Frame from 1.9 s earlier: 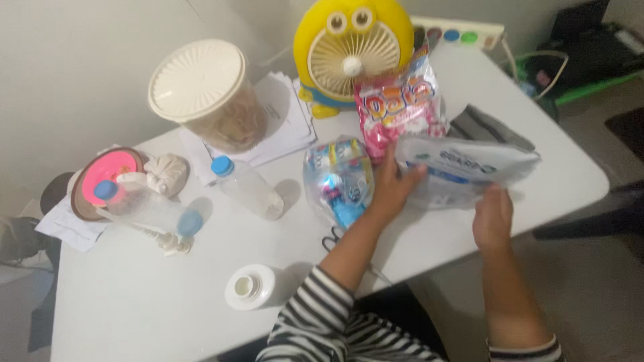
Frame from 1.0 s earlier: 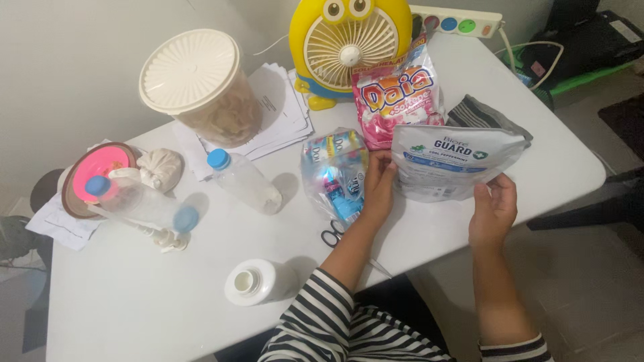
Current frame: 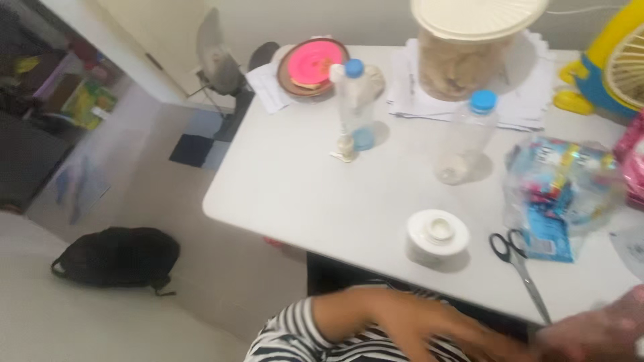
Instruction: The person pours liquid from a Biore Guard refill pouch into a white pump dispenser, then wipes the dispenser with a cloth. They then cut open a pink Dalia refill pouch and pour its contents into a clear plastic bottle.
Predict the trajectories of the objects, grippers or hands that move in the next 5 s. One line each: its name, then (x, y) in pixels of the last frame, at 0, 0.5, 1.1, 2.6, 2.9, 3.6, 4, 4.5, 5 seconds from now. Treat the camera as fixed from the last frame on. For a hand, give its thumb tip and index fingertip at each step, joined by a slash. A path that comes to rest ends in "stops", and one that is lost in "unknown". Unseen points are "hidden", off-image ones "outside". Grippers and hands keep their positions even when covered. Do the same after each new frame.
white pump head with tube: (344, 149) (344, 144) (373, 145) (596, 176) (464, 223) (445, 234) stops
white dispenser bottle: (436, 239) (436, 239) (436, 239) (425, 244) stops
left hand: (425, 359)/(473, 349) (354, 151)/(318, 118) (374, 159)/(329, 109) (412, 278)/(415, 203) (417, 282)/(421, 210) (418, 277)/(420, 213) (418, 278)/(421, 213) (418, 275)/(419, 210) (422, 278)/(424, 214)
right hand: (595, 298)/outside (539, 266)/(588, 255) (496, 211)/(516, 187) (587, 198)/(605, 156) (454, 243)/(482, 200) (432, 259)/(454, 205) (420, 267)/(456, 196) (416, 255)/(462, 189) (415, 254)/(459, 186)

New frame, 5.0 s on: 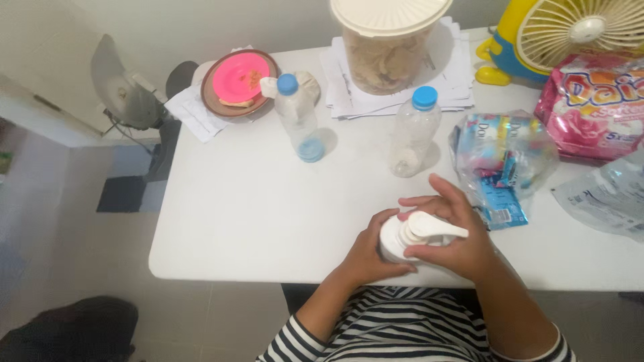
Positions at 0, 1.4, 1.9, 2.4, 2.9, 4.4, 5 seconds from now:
white pump head with tube: (425, 227) (426, 227) (417, 218) (420, 224) (410, 221) (392, 224) (397, 226)
white dispenser bottle: (402, 240) (409, 240) (394, 238) (397, 243) (396, 238) (383, 242) (386, 243)
gray striped cloth: hidden hidden (414, 252) (418, 260) (415, 264) (410, 257) (409, 267)
left hand: (412, 272)/(397, 209) (417, 272)/(384, 209) (406, 260)/(380, 219) (403, 270)/(389, 221) (411, 258)/(381, 212) (381, 274)/(377, 178) (409, 277)/(378, 209)

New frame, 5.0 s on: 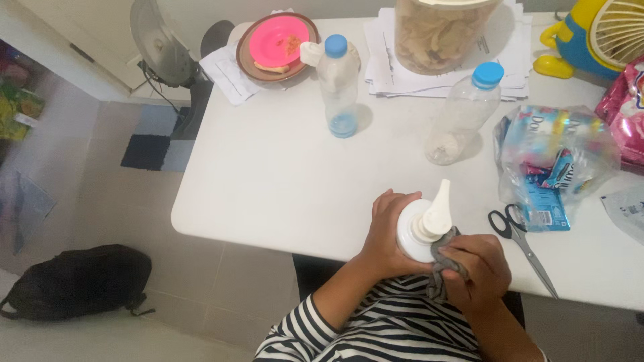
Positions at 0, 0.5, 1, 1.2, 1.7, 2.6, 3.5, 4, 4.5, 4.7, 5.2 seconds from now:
white pump head with tube: (436, 217) (438, 220) (438, 219) (438, 223) (439, 221) (437, 237) (448, 203) (476, 202) (473, 202) (470, 211) (338, 167)
white dispenser bottle: (420, 233) (420, 236) (417, 234) (417, 237) (420, 235) (417, 250) (429, 221) (446, 216) (443, 215) (441, 222) (337, 186)
gray striped cloth: (445, 261) (441, 266) (461, 243) (445, 257) (442, 262) (470, 260) (438, 228) (473, 222) (470, 221) (473, 212) (391, 213)
left hand: (439, 271)/(416, 198) (439, 265)/(415, 199) (417, 270)/(438, 208) (420, 269)/(437, 213) (429, 265)/(429, 204) (408, 280)/(441, 233) (441, 242)/(415, 185) (447, 249)/(421, 190) (449, 256)/(442, 181) (450, 262)/(433, 188) (365, 206)/(314, 166)
right hand: (444, 267)/(446, 253) (436, 272)/(441, 256) (486, 223)/(473, 214) (444, 241)/(454, 228) (440, 237)/(454, 230) (454, 224)/(424, 232) (443, 224)/(473, 186) (489, 214)/(481, 179) (456, 259)/(471, 217) (431, 242)/(445, 213) (394, 234)/(390, 203)

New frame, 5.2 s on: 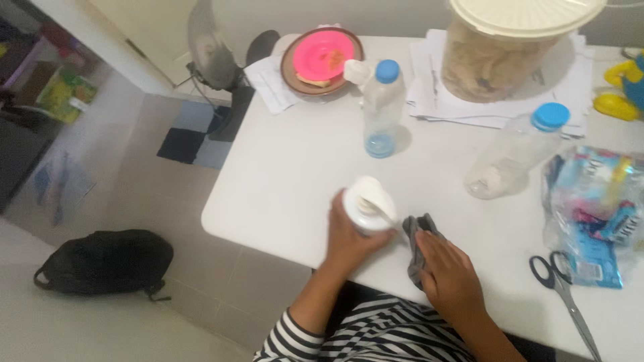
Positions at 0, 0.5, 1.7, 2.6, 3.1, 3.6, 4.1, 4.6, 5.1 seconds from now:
white pump head with tube: (370, 195) (235, 147) (227, 152) stops
white dispenser bottle: (365, 211) (262, 175) (259, 181) stops
gray striped cloth: (420, 246) (445, 243) (348, 209) stops
clear plastic bottle with white residue: (511, 157) (511, 157) (452, 261) (437, 236) (437, 241) (447, 246) stops
blue bottle cap: (549, 117) (549, 117) (477, 249) (479, 235) (477, 245) stops
yellow cartoon desk fan: (628, 88) (628, 88) (628, 88) (628, 88) (628, 88) outside outside outside outside
left hand: (393, 236)/(343, 189) (287, 184)/(216, 170) (472, 293)/(435, 231) (451, 271)/(415, 209) (447, 282)/(413, 213) (448, 289)/(425, 224) (448, 293)/(422, 222) stops
right hand: (420, 268)/(420, 235) (428, 285)/(426, 244) (450, 265)/(475, 234) (470, 242)/(477, 235) (641, 142)/outside outside outside outside outside

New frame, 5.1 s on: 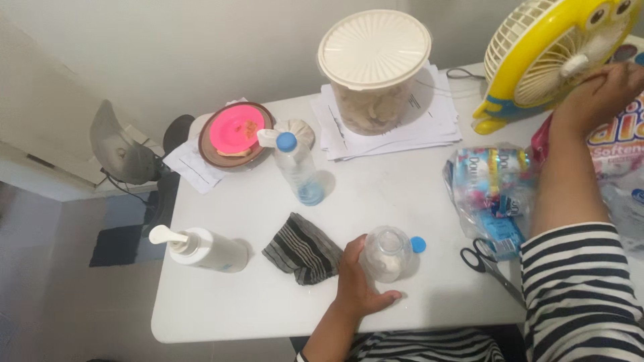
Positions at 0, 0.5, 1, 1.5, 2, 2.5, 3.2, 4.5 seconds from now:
pink Daia refill pouch: (609, 136) (589, 121) (571, 179) (512, 278) (512, 283) (540, 301) (563, 299) (564, 292)
left hand: (401, 295)/(363, 242) (400, 290)/(360, 238) outside/(443, 341) (489, 348)/(431, 264) (474, 359)/(429, 274) outside/(445, 295) (493, 282)/(477, 261) (503, 277)/(490, 272)
right hand: (602, 78)/(597, 80) outside/(641, 43) outside/(622, 128) (557, 280)/(571, 304) (598, 274)/(580, 294) outside/(627, 313) outside/(640, 288) (631, 317)/(641, 307)

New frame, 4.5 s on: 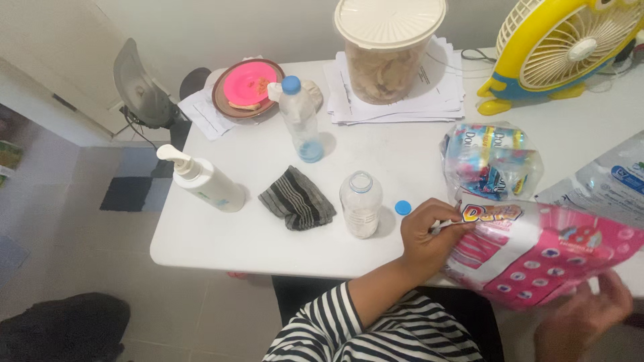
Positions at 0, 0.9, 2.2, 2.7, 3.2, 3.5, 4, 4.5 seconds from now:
pink Daia refill pouch: (528, 249) (522, 123) (455, 59) (442, 76) (476, 63) (448, 85) (448, 83) (458, 85)
left hand: (471, 227)/(459, 221) (366, 164)/(346, 142) (357, 105)/(361, 108) (348, 110)/(338, 85) (401, 122)/(387, 95) (396, 105)/(388, 91) (367, 131)/(378, 117) (363, 140)/(354, 129)
right hand: (595, 290)/(608, 284) (547, 203)/(517, 147) (505, 120)/(492, 82) (501, 138)/(486, 92) (514, 120)/(463, 91) (495, 136)/(441, 127) (485, 149)/(449, 114) (487, 155)/(467, 113)

